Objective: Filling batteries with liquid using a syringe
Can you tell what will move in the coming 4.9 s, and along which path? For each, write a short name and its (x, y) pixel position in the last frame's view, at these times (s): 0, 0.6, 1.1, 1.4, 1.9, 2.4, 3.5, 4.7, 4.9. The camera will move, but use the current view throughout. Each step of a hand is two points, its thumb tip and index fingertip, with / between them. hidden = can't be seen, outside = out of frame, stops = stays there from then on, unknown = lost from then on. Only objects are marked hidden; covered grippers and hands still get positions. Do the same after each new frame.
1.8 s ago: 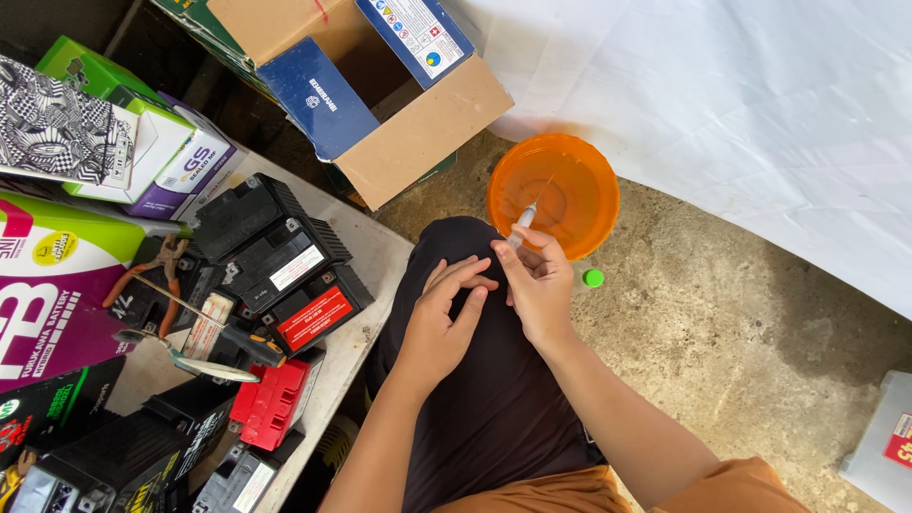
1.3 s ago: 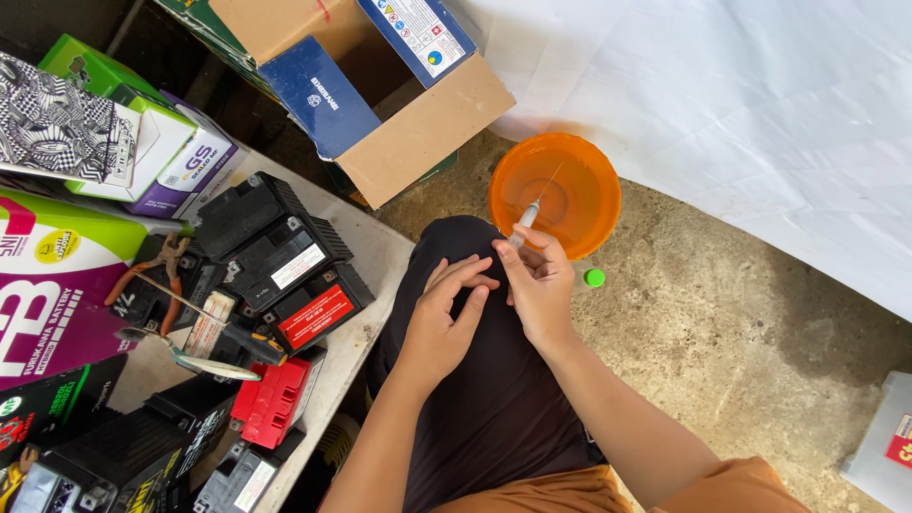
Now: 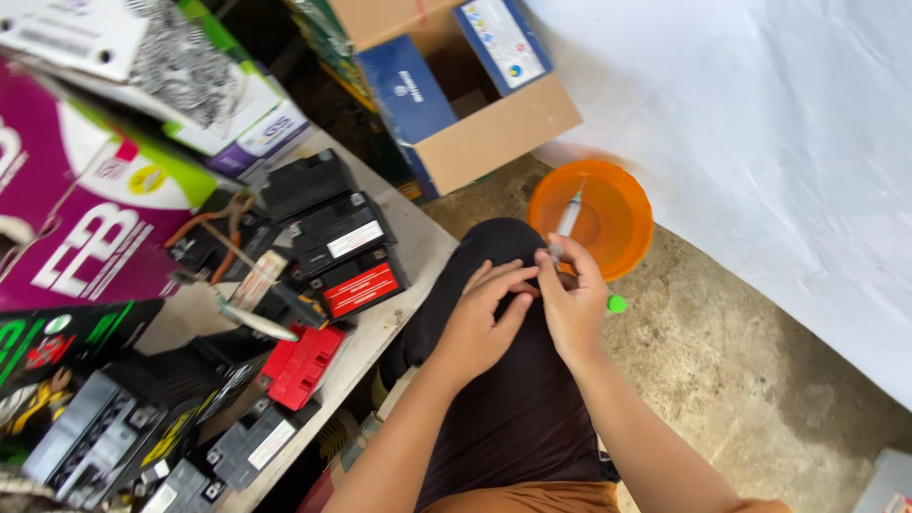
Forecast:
clear plastic syringe with needle: (566, 224) (501, 242) (317, 358) (152, 420) outside outside outside outside outside
left hand: (527, 296)/(539, 268) (468, 370)/(476, 338) outside outside outside outside outside outside outside
right hand: (542, 256)/(552, 236) (487, 278)/(494, 253) (347, 381)/(333, 341) (149, 381)/(123, 370) outside outside outside outside outside

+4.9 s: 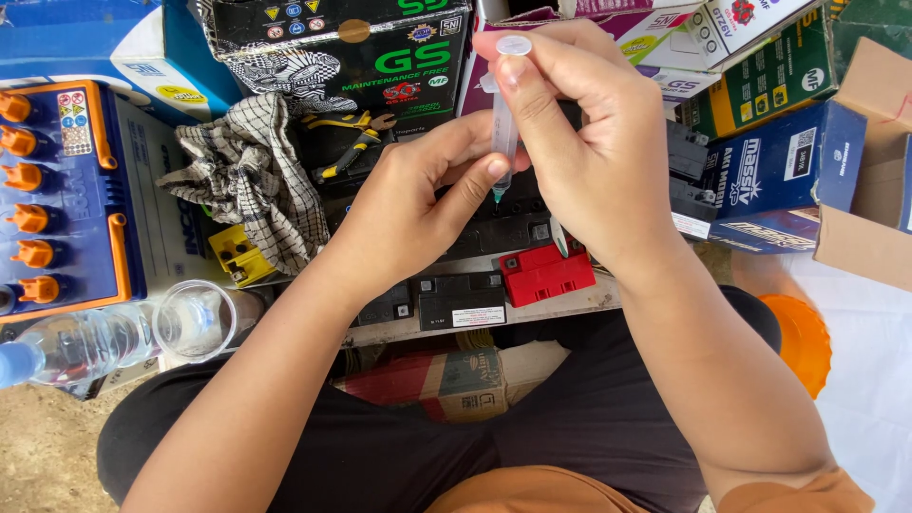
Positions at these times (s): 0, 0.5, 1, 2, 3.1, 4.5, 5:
clear plastic syringe with needle: (506, 118) (510, 116) (520, 124) (548, 131) (551, 143) (540, 145) (548, 143)
left hand: (501, 167)/(523, 134) (504, 169)/(524, 129) (508, 174)/(532, 135) (526, 182)/(550, 142) (525, 188)/(548, 158) (522, 188)/(546, 148) (523, 189)/(547, 150)
right hand: (504, 66)/(480, 41) (513, 65)/(495, 38) (526, 72)/(506, 50) (579, 83)/(559, 55) (573, 105)/(562, 73) unknown

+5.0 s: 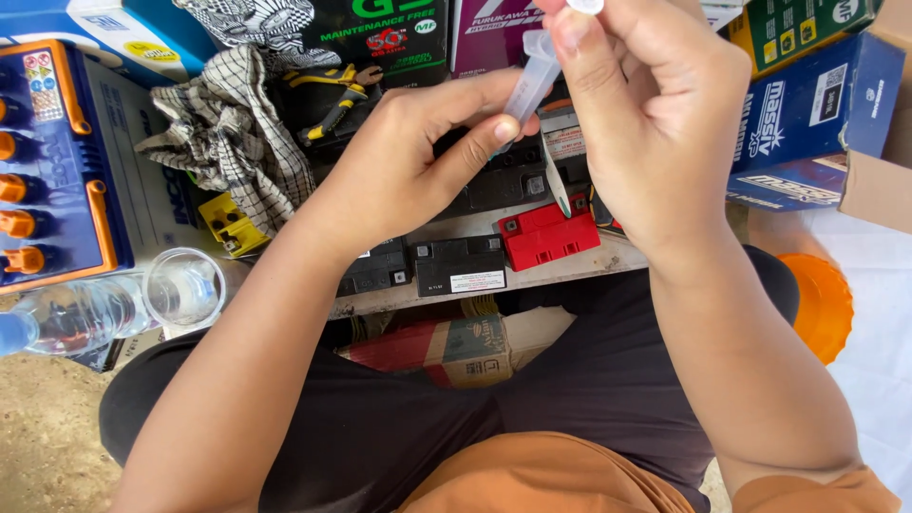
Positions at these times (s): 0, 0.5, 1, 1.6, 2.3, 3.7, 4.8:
clear plastic syringe with needle: (536, 77) (532, 77) (533, 76) (537, 81) (547, 82) (556, 89) (547, 96)
left hand: (510, 134)/(536, 88) (509, 132)/(536, 89) (508, 131)/(536, 90) (512, 133)/(539, 102) (511, 139)/(535, 89) (508, 148)/(530, 102) (510, 149)/(540, 114)
right hand: (561, 25)/(551, 2) (560, 25)/(545, 5) (556, 25)/(540, 15) (559, 30)/outside (577, 30)/(568, 8) (591, 42)/(586, 21) (574, 53)/(573, 27)

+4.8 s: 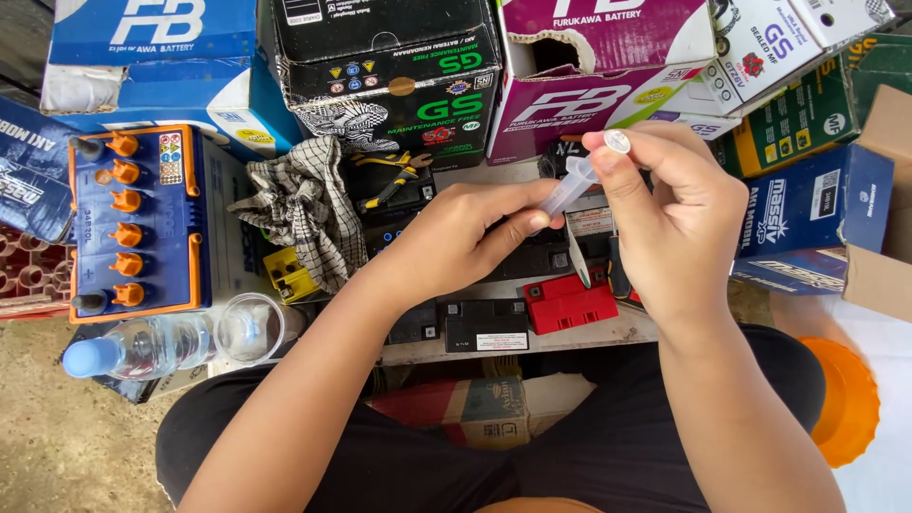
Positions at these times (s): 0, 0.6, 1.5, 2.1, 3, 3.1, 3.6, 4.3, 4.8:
clear plastic syringe with needle: (571, 187) (557, 184) (532, 173) (533, 185) stops
left hand: (540, 224)/(565, 199) (532, 226)/(557, 204) (522, 212)/(546, 193) (521, 224)/(542, 200) (515, 230)/(528, 217) (518, 230)/(532, 217) stops
right hand: (593, 158)/(593, 139) (569, 156)/(570, 133) (533, 143)/(528, 112) (531, 159)/(525, 132) (526, 171)/(525, 149) (526, 169)/(526, 148) (526, 164)/(526, 145) (527, 161)/(528, 143) (529, 159)/(532, 136)

